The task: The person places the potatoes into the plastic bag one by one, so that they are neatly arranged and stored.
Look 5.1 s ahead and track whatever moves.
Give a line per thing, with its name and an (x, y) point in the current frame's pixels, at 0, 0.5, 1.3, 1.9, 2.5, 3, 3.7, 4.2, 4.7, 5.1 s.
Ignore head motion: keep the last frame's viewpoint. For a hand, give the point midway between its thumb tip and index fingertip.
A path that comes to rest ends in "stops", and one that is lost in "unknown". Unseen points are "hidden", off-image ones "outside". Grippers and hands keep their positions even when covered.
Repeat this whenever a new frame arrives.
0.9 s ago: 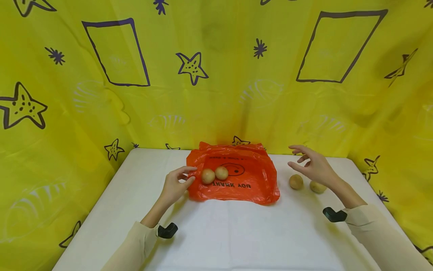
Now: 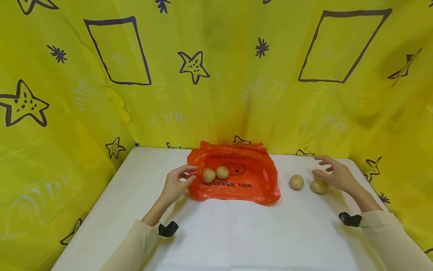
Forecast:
oval yellow potato: (320, 175) (320, 175) (321, 176) (321, 176) (322, 174) (323, 172) (322, 174) (319, 176) (312, 178) (306, 179)
right hand: (318, 165) (322, 170) (323, 175) (323, 175) (322, 172) (322, 171) (323, 173) (321, 176) (314, 179) (307, 181)

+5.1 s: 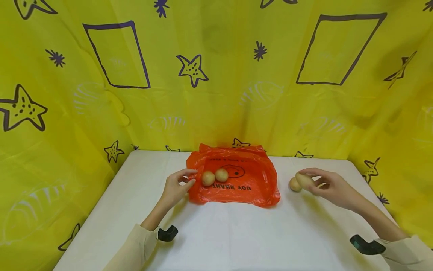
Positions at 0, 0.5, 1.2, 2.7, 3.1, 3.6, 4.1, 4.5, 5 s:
oval yellow potato: (305, 181) (293, 181) (269, 179) (238, 175) stops
right hand: (307, 182) (295, 182) (271, 180) (237, 174) stops

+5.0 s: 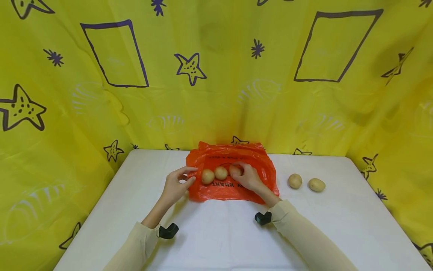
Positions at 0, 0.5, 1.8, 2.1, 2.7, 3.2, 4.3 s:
right hand: (235, 170) (235, 171) (233, 176) (235, 178) (247, 177) (253, 175) (276, 169)

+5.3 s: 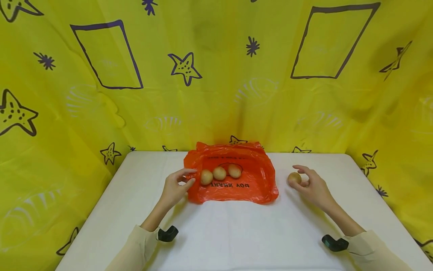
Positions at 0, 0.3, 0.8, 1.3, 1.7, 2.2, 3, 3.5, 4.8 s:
round yellow potato: (294, 179) (294, 179) (294, 180) (293, 181) (293, 180) (293, 181) (294, 181) (294, 178) (281, 179)
right hand: (295, 174) (294, 177) (292, 179) (293, 179) (293, 180) (294, 180) (294, 181) (295, 178) (281, 181)

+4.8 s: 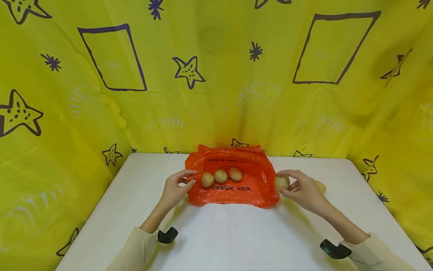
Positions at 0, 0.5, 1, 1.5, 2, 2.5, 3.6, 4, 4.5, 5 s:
round yellow potato: (282, 182) (270, 183) (255, 184) (239, 184) (229, 187) (226, 190) stops
right hand: (283, 184) (270, 186) (255, 186) (238, 186) (228, 188) (226, 191) (224, 190) (225, 190) (226, 189) (231, 188)

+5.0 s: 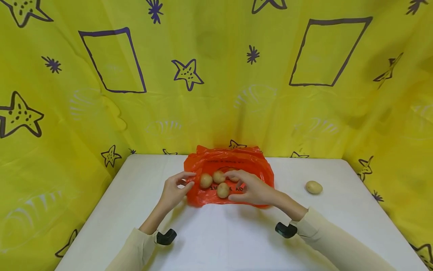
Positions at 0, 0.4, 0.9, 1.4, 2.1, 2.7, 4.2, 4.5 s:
right hand: (229, 188) (239, 185) (254, 182) (275, 178) (296, 176) (311, 176) (315, 186) (314, 187)

